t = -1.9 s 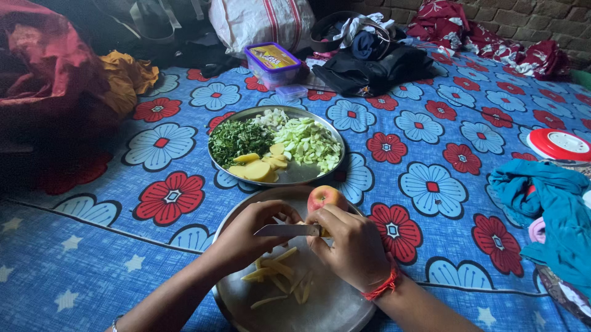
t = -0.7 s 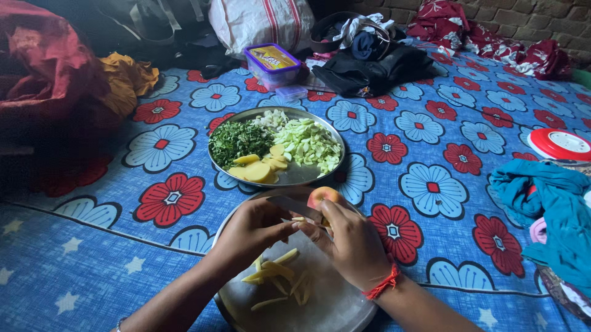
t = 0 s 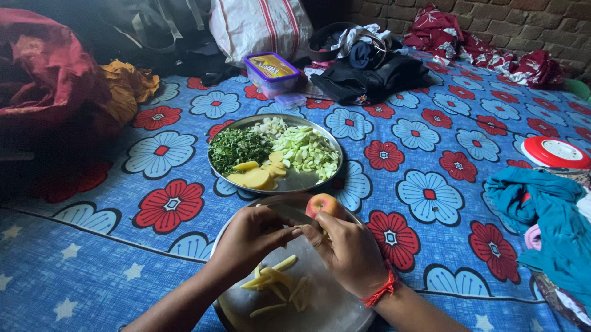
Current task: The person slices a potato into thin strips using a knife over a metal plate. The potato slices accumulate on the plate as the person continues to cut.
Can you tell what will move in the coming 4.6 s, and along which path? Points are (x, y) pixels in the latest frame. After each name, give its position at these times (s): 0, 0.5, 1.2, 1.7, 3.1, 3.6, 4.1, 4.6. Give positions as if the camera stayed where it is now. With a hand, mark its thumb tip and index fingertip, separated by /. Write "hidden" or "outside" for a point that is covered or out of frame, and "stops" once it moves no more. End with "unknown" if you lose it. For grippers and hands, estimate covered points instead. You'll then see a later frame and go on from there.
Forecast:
small kitchen knife: (299, 217) (299, 214) (296, 219) (293, 219) (293, 218) (292, 223) (290, 228) (299, 230)
peeled potato slice: (299, 228) (301, 226) (304, 227) (305, 227) (307, 225) (306, 226) (277, 244) (276, 248)
left hand: (298, 234)/(294, 233) (299, 230)/(298, 230) (299, 234)/(295, 233) (300, 234)/(297, 234) (298, 234)/(297, 235) (299, 235)/(299, 238) (293, 223)/(291, 245) (294, 227)/(289, 248)
right hand: (303, 228)/(313, 223) (311, 224)/(315, 223) (304, 228)/(316, 236) (306, 229)/(315, 240) (305, 227)/(318, 239) (303, 234)/(312, 234) (302, 234)/(312, 241) (296, 242)/(322, 243)

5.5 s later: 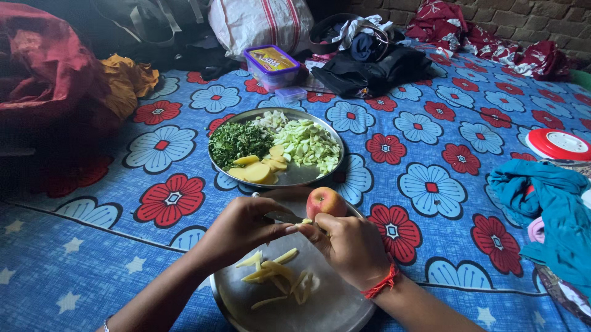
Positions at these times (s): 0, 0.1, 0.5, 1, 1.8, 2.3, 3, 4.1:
small kitchen knife: (291, 219) (291, 219) (293, 220) (292, 219) (299, 219) (304, 221) (303, 217) (303, 213)
peeled potato slice: (304, 222) (304, 222) (267, 226) (262, 224) hidden hidden (283, 225) (292, 231)
left hand: (288, 231)/(287, 224) (287, 229)/(287, 221) (291, 232)/(288, 216) (289, 231)/(283, 216) (290, 260)/(285, 247) (285, 230)/(282, 231) (281, 231)/(296, 197) (292, 221)/(296, 231)
right hand: (300, 228)/(321, 235) (300, 228)/(319, 233) (299, 229)/(322, 236) (296, 237)/(319, 235) (324, 211)/(330, 221) (303, 226)/(334, 230) (303, 229)/(320, 221) (297, 240)/(315, 213)

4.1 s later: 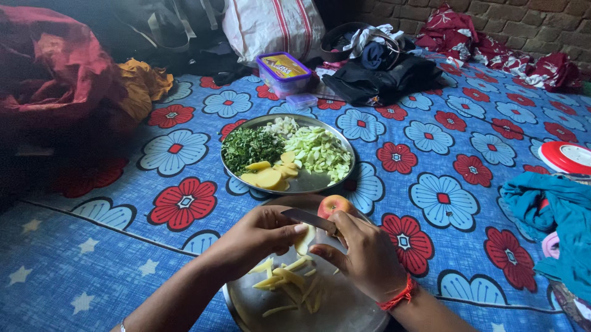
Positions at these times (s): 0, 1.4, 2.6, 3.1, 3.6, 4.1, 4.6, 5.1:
small kitchen knife: (316, 221) (308, 230) (306, 247) (305, 241) (319, 217) (317, 221) (315, 222) (313, 224)
peeled potato slice: (304, 239) (307, 239) (315, 232) (313, 228) (311, 236) (310, 240) stops
left hand: (304, 229)/(308, 238) (302, 238)/(311, 228) (310, 234)/(320, 235) (302, 223)/(314, 226) (306, 226)/(315, 234) (308, 230)/(313, 242) (309, 231)/(313, 235) (307, 230)/(312, 231)
right hand: (310, 248)/(327, 221) (305, 266)/(330, 238) (306, 257)/(324, 242) (302, 270)/(331, 243) (308, 249)/(326, 210) (309, 251)/(330, 221) (307, 250)/(332, 229) (308, 247)/(333, 232)

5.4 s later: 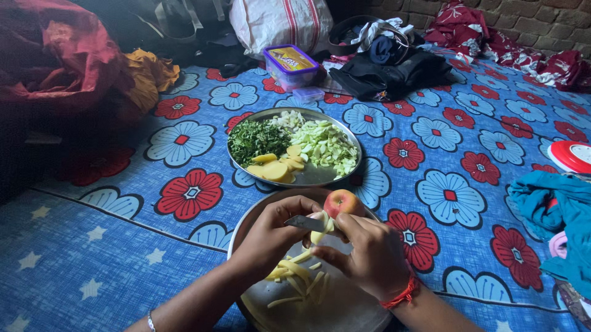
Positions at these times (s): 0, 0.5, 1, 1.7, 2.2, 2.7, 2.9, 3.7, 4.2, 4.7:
small kitchen knife: (316, 226) (318, 223) (307, 249) (326, 210) (325, 211) (324, 212) (322, 214) (327, 217) (325, 211) (319, 219)
left hand: (314, 231)/(323, 218) (313, 231)/(324, 215) (313, 218)/(324, 210) (314, 219)/(324, 221) (316, 222)/(322, 228) (318, 223)/(324, 231) (318, 224)/(326, 233) (316, 224)/(329, 231) (321, 222)/(326, 230) (321, 225)/(332, 218)
right hand: (310, 251)/(331, 221) (315, 243)/(333, 223) (309, 264)/(331, 245) (316, 238)/(337, 215) (316, 237)/(339, 214) (318, 234)/(344, 217) (315, 238)/(344, 219) (317, 237)/(349, 226) (324, 233)/(345, 214) (325, 229)/(342, 222)

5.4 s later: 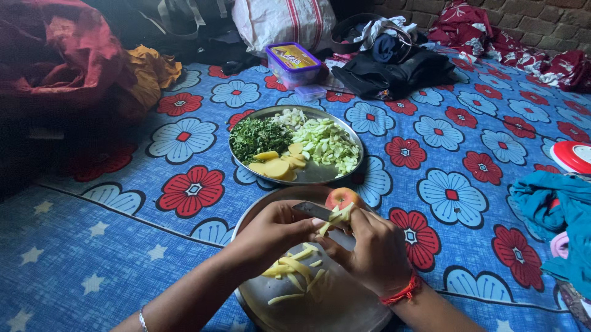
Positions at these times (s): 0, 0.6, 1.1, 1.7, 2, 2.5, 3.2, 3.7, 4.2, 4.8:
small kitchen knife: (323, 214) (315, 226) (302, 249) (300, 246) (305, 243) (314, 249) (330, 210) stops
peeled potato slice: (326, 227) (329, 221) (317, 219) (307, 203) (307, 203) (308, 208) (316, 222) (322, 220) (323, 221) (326, 217)
left hand: (318, 222)/(331, 222) (319, 233)/(333, 218) (311, 217)/(323, 208) (298, 205)/(309, 199) (299, 206)/(312, 196) (306, 209)/(306, 200) (311, 219)/(317, 203) (314, 219)/(323, 220) stops
right hand: (314, 238)/(341, 218) (317, 242)/(337, 230) (310, 258)/(330, 234) (309, 252)/(339, 234) (309, 260)/(340, 234) (329, 235)/(336, 231) (318, 236)/(337, 209) (318, 232)/(335, 202) (319, 228)/(343, 210) (325, 219)/(346, 207)

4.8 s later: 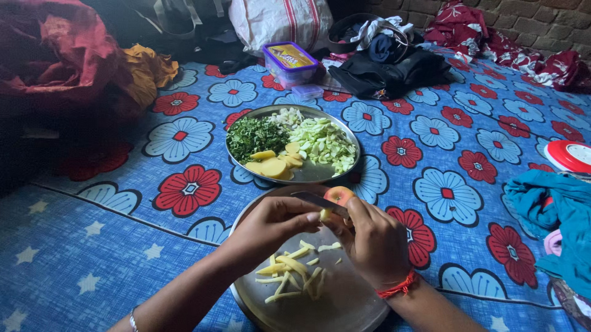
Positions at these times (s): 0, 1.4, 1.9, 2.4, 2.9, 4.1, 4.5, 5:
small kitchen knife: (328, 206) (322, 207) (317, 210) (308, 224) (298, 252) (319, 210) stops
peeled potato slice: (324, 215) (326, 217) (326, 215) (318, 216) (305, 241) (310, 220) (317, 216) (320, 215)
left hand: (315, 219)/(322, 218) (314, 224)/(323, 224) (315, 222)/(323, 226) (309, 209)/(322, 218) (304, 248)/(312, 242) (308, 223)/(314, 204) (313, 218)/(316, 197) (317, 220)/(314, 218)
right hand: (323, 217)/(344, 205) (320, 221)/(339, 216) (322, 224)/(343, 219) (319, 234)/(331, 231) (305, 274)/(330, 250) (312, 233)/(332, 206) (322, 219)/(336, 212) (324, 220)/(338, 214)

